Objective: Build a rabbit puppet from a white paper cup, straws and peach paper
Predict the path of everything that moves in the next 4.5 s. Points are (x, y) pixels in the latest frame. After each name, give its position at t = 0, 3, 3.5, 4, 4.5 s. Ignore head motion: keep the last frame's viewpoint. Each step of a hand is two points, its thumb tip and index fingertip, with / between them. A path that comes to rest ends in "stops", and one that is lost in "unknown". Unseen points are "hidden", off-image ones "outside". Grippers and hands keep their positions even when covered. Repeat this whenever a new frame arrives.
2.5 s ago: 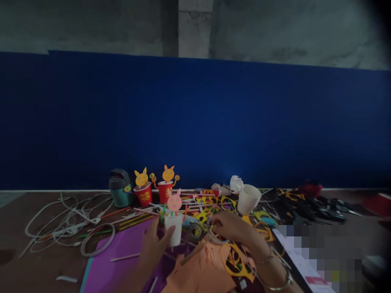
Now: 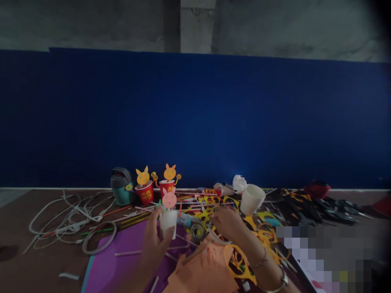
white paper cup rabbit puppet: (169, 220) (180, 225) (182, 230) stops
peach paper scrap with a hole: hidden (182, 260) (181, 216) (178, 214) (188, 196)
left hand: (170, 226)/(161, 208) (175, 231)/(171, 213) (170, 235)/(176, 228) (182, 227)/(180, 227) (193, 206)/(193, 207)
right hand: (213, 216)/(216, 223) (198, 279)/(192, 274) (189, 231)/(193, 230) (220, 211)/(218, 216) (229, 214)/(229, 208)

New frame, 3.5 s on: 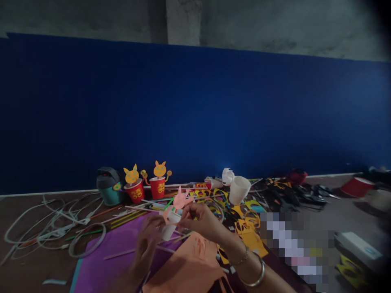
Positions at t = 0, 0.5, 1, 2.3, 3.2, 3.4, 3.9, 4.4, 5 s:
peach paper scrap with a hole: (171, 212) (167, 210) (177, 192) (162, 185) (172, 191) (161, 184) (183, 199) (175, 194) (167, 192)
black-handled scissors: hidden hidden hidden (195, 203) (195, 205) (194, 194) (196, 203) (311, 193) (192, 216)
left hand: (160, 231)/(167, 223) (171, 222)/(170, 222) (182, 201)/(182, 202) (173, 199)/(172, 198) (176, 199)/(175, 201) (170, 195)/(169, 200) (188, 209)/(186, 217) (180, 201)/(179, 209) (172, 198)/(171, 206)
right hand: (178, 225)/(182, 223) (209, 204)/(207, 208) (218, 206)/(219, 201) (186, 211)/(190, 202) (201, 210)/(191, 198) (201, 204)/(195, 195) (193, 216)/(190, 202) (224, 210)/(219, 200) (182, 225)/(184, 215)

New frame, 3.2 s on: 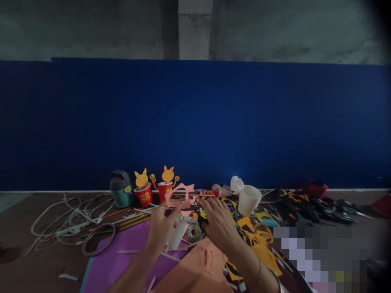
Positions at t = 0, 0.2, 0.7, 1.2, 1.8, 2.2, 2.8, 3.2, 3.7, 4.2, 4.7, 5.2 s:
peach paper scrap with a hole: (180, 196) (169, 189) (190, 205) (183, 200) (174, 196) (176, 199) (170, 191) (170, 190) (176, 199) (175, 200) stops
black-handled scissors: (202, 212) (201, 201) (203, 210) (327, 207) (199, 223) (196, 222) (206, 206) (208, 204) (197, 223) (194, 221) stops
left hand: (183, 204)/(182, 206) (177, 200)/(176, 205) (195, 215)/(193, 223) (187, 207)/(186, 215) (179, 204)/(178, 212) (182, 205)/(181, 214) (177, 202)/(175, 209) (179, 203)/(178, 208) (186, 207)/(181, 216) stops
right hand: (207, 218)/(198, 204) (208, 212)/(202, 202) (200, 223)/(197, 209) (232, 219)/(227, 209) (189, 232)/(191, 221) (186, 228)/(189, 220) (196, 215)/(198, 210) (199, 215)/(200, 209) (186, 237)/(187, 223) (183, 235)/(186, 224) (182, 230)/(186, 225) (182, 228)/(186, 225)

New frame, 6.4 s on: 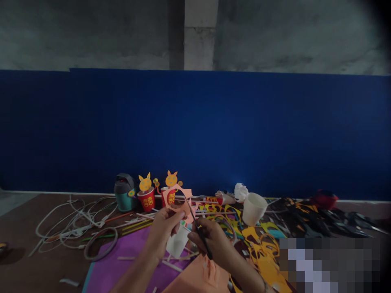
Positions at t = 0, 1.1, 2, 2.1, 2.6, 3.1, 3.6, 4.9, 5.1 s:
peach paper scrap with a hole: (178, 201) (184, 200) (188, 199) (190, 200) (192, 201) (198, 203) hidden hidden hidden

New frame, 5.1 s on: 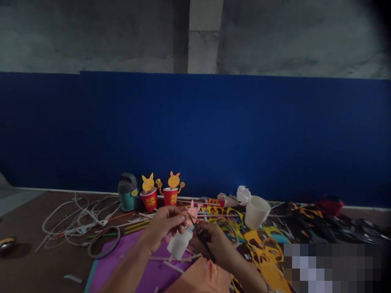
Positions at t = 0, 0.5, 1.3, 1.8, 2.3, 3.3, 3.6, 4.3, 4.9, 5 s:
black-handled scissors: (198, 233) (198, 232) (199, 236) (200, 233) (200, 232) (198, 233) (198, 234) (228, 226) stops
left hand: (187, 217)/(183, 221) (186, 216)/(181, 219) (183, 220)/(182, 221) (185, 219)/(182, 221) (186, 218)/(181, 222) (188, 219)/(181, 222) (187, 220)/(181, 224) (205, 279)/(209, 275) (210, 279)/(215, 278) (208, 278)/(215, 277)
right hand: (187, 241)/(195, 242) (188, 243)/(195, 245) (190, 250)/(200, 252) (192, 246)/(198, 244) (191, 248)/(197, 246) (188, 241)/(195, 245) (190, 244)/(196, 247) (228, 230)/(231, 224) (229, 231)/(228, 224) (232, 232)/(229, 231)

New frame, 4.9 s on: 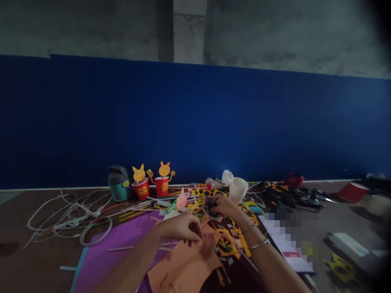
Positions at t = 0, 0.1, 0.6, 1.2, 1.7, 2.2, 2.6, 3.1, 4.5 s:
large peach paper sheet: (186, 265) (186, 265) (192, 257) (181, 271) stops
white marker pen: hidden hidden hidden (234, 230) (184, 234) (196, 238) (200, 237) (204, 245) (202, 248)
left hand: (199, 243)/(202, 242) (197, 243)/(202, 242) (184, 261)/(190, 263) (184, 259)/(189, 262) unknown
right hand: (215, 208)/(214, 203) (217, 208)/(215, 208) (219, 244)/(212, 236) (241, 215)/(243, 218) (190, 228)/(191, 227) (186, 228)/(187, 239) (192, 231)/(193, 238) (192, 243)/(199, 248) (192, 248)/(195, 253)

